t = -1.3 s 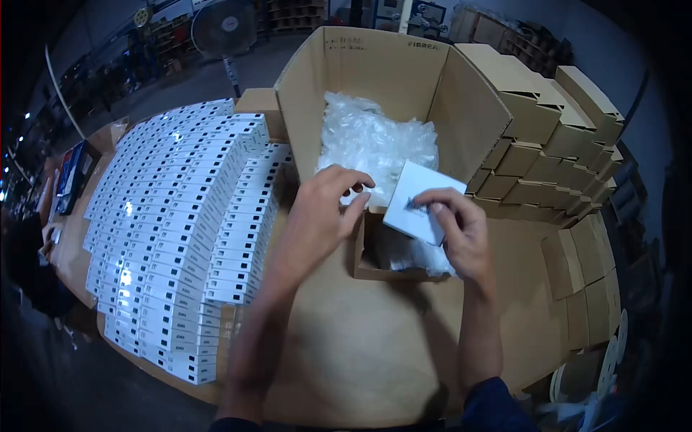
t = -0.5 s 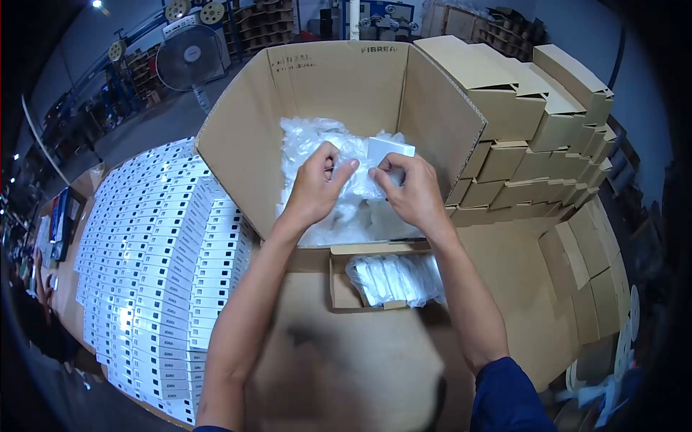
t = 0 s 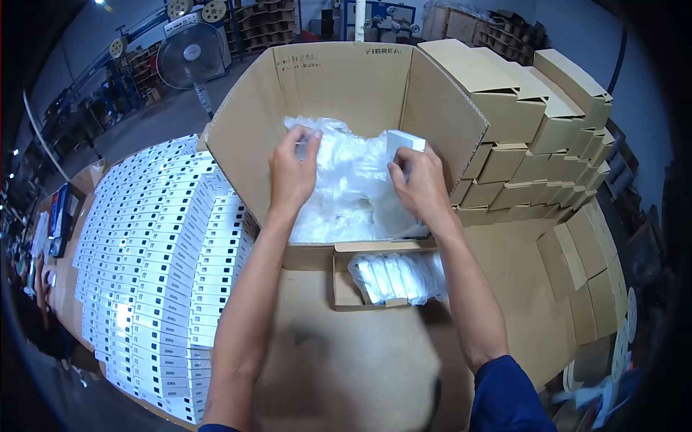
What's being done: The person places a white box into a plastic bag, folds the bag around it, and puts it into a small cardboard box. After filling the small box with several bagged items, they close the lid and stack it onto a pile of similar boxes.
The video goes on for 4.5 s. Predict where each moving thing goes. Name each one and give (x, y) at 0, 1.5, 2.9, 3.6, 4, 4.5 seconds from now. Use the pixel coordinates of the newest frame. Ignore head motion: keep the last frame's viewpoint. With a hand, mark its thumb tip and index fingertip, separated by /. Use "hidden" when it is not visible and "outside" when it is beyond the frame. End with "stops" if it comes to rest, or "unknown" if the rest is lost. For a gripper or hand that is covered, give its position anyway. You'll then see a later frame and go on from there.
white square box with logo: (405, 153) (397, 379) (423, 371) (385, 388) (374, 384) (376, 373)
clear plastic bag: (351, 167) (360, 396) (372, 394) (367, 397) (369, 405) (370, 399)
left hand: (320, 135)/(312, 142) (338, 393)/(330, 383) (381, 407)/(367, 393) (378, 406)/(364, 382) (341, 382)/(350, 374) (341, 372)/(349, 370)
right hand: (391, 164)/(398, 164) (379, 397)/(386, 393) (433, 387)/(466, 366) (396, 381)/(403, 367) (386, 370)/(388, 353) (394, 383)/(386, 357)

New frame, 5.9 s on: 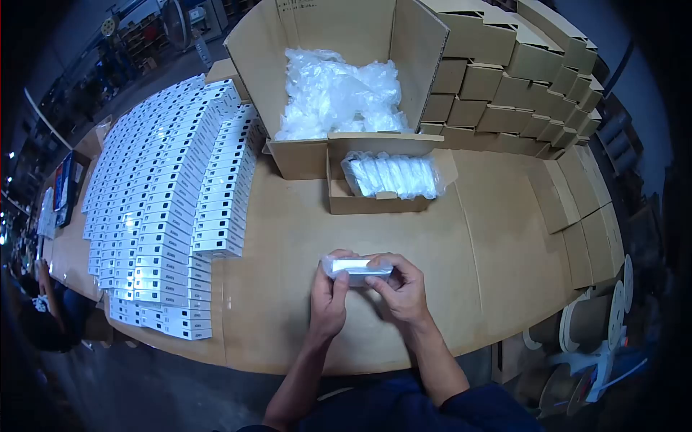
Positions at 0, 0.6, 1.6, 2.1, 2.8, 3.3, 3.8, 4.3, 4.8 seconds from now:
white square box with logo: (358, 270) (356, 273) (348, 271) (344, 167) (346, 167) (354, 170) (352, 176) stops
clear plastic bag: (356, 268) (354, 269) (346, 272) (346, 162) (346, 165) (354, 168) (353, 175) stops
white square box with logo: (216, 254) (216, 254) (216, 254) (216, 254) (216, 254) (216, 254) (216, 254) (216, 252) (237, 274)
left hand: (338, 269)/(342, 253) (324, 259)/(339, 267) (347, 281)/(351, 269) (333, 235)/(330, 197) (336, 235)/(329, 195) (330, 232)/(326, 195) (289, 260)/(274, 226) (223, 273)/(207, 251) (236, 296)/(227, 285)
right hand: (368, 278)/(368, 262) (368, 292)/(362, 268) (370, 285)/(366, 271) (362, 191)/(370, 187) (344, 181)/(351, 175) (354, 188)/(360, 185) (313, 235)/(319, 189) (254, 259)/(222, 237) (269, 268)/(254, 219)

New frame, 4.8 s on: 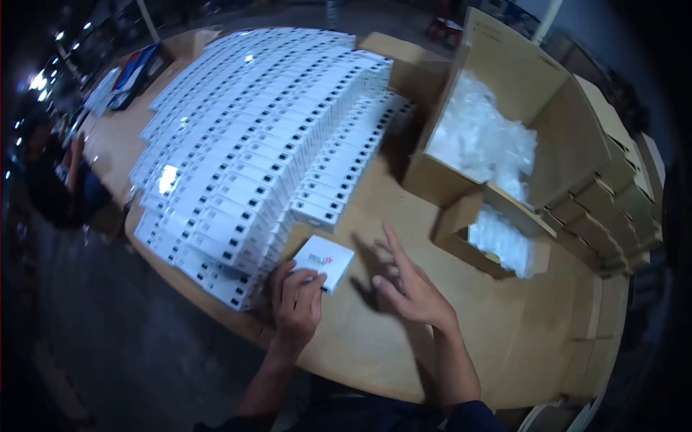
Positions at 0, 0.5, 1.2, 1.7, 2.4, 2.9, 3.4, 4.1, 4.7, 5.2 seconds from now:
white square box with logo: (322, 262) (514, 213) (549, 145) (543, 205) (478, 291) (494, 289) (503, 298) (511, 310) (481, 291) (446, 297)
clear plastic bag: hidden hidden (517, 91) (521, 202) (463, 318) (460, 313) (456, 310) (451, 312) (450, 311) (448, 320)
left hand: (319, 288)/(321, 277) (477, 201)/(489, 187) (511, 82)/(509, 85) (478, 150)/(501, 162) (458, 282)/(456, 290) (413, 285)/(426, 279) (455, 312)/(451, 295) (453, 315)/(448, 290) (451, 323)/(449, 295) (429, 295)/(439, 287)
right hand: (379, 281)/(387, 225) (523, 228)/(513, 221) (540, 138)/(547, 130) (537, 218)/(535, 220) (473, 317)/(471, 304) (490, 309)/(481, 311) (485, 312)/(494, 309) (508, 334)/(510, 322) (481, 307)/(488, 297) (466, 332)/(485, 279)

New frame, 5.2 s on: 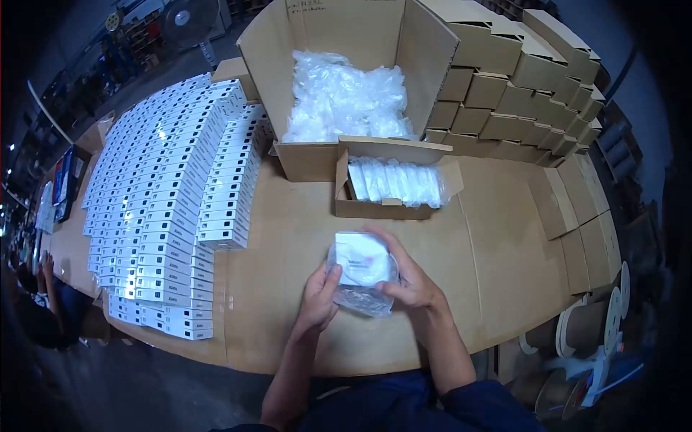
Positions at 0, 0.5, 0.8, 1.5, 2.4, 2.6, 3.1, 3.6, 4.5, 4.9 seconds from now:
white square box with logo: (362, 259) (349, 253) (353, 264) (361, 271) (359, 269) (362, 273) (357, 271) (356, 274) (363, 254) (379, 179)
clear plastic bag: (361, 281) (351, 268) (356, 272) (361, 270) (361, 266) (362, 269) (356, 266) (353, 268) (362, 256) (379, 183)
left hand: (335, 264)/(348, 254) (319, 262)/(332, 247) (314, 262)/(334, 249) (329, 262)/(343, 258) (339, 264)/(338, 247) (336, 265)/(344, 253) (335, 258)/(342, 266) (327, 255)/(331, 262) (335, 254)/(340, 224) (317, 219)/(338, 185)
right hand: (380, 285)/(371, 226) (378, 259)/(379, 253) (388, 266)/(388, 261) (387, 264)/(390, 262) (395, 256)/(399, 240) (392, 257)/(391, 247) (369, 260)/(370, 262) (365, 285)/(357, 265) (379, 259)/(380, 245) (389, 190)/(400, 182)

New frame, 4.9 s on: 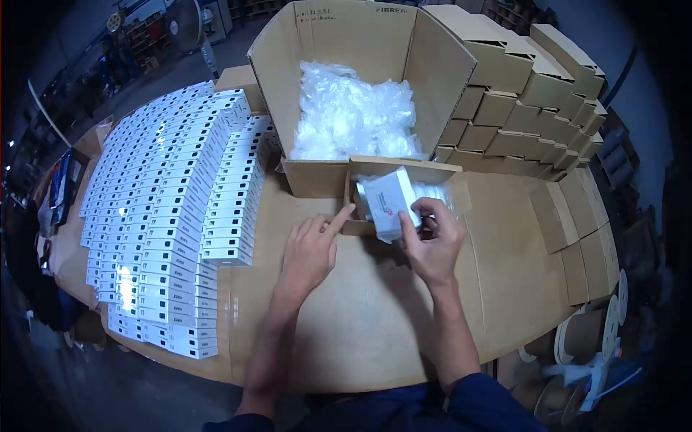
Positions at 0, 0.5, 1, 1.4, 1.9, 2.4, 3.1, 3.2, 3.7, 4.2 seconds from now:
white square box with logo: (391, 201) (360, 194) (350, 198) stops
clear plastic bag: (391, 205) (362, 194) (353, 196) stops
white square box with logo: (226, 260) (226, 260) (226, 260) (226, 260) (226, 260) (231, 270) (390, 153) (419, 125) (418, 109) (408, 182)
clear plastic bag: hidden hidden hidden hidden hidden hidden hidden hidden (366, 103) (368, 212)
left hand: (327, 240)/(350, 206) (318, 250)/(329, 213) (316, 249)/(329, 214) (316, 250)/(328, 214) (238, 284)/(220, 258) (233, 288)/(225, 271) (313, 163)/(314, 145) (350, 130)/(337, 121) (346, 103)/(340, 104) (332, 197)/(328, 180)
right hand: (403, 214)/(413, 206) (359, 205)/(367, 203) (342, 228)/(348, 204) (351, 239)/(352, 205) (272, 270)/(248, 232) (263, 266)/(237, 229) (389, 170)/(373, 167) (408, 140)/(396, 132) (386, 116)/(401, 102) (398, 212)/(395, 211)

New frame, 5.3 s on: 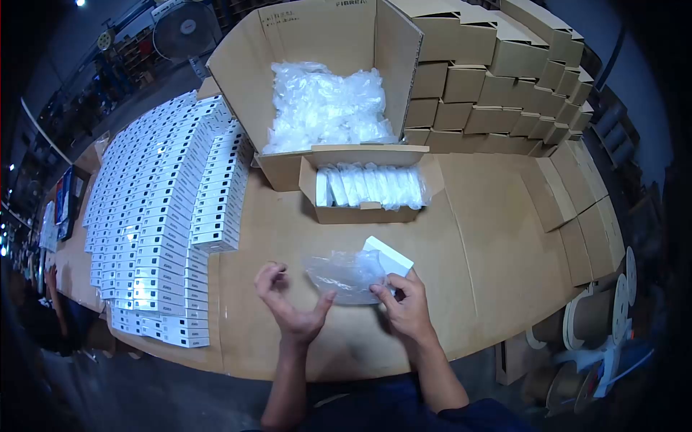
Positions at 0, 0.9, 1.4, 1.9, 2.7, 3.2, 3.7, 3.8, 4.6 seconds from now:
white square box with logo: (386, 262) (400, 258) (373, 256) (352, 260) (330, 269) (330, 282) (333, 284) (337, 285) (337, 290)
clear plastic bag: (346, 276) (343, 278) (349, 288) (351, 293) (331, 291) (328, 280) (333, 279) (337, 280) (335, 284)
left hand: (325, 288)/(274, 267) (346, 300)/(336, 273) (350, 301)/(341, 275) (349, 308)/(340, 281) (307, 281)/(320, 272) (295, 280)/(298, 254) (316, 279)/(313, 255) (325, 281)/(324, 262) (301, 273)/(320, 272)
right hand: (370, 289)/(375, 283) (373, 296)/(387, 266) (354, 295)/(362, 277) (386, 289)/(346, 269) (353, 277)/(359, 266) (356, 273)/(359, 270) (359, 265)/(364, 272) (363, 264)/(368, 270) (349, 296)/(345, 278)

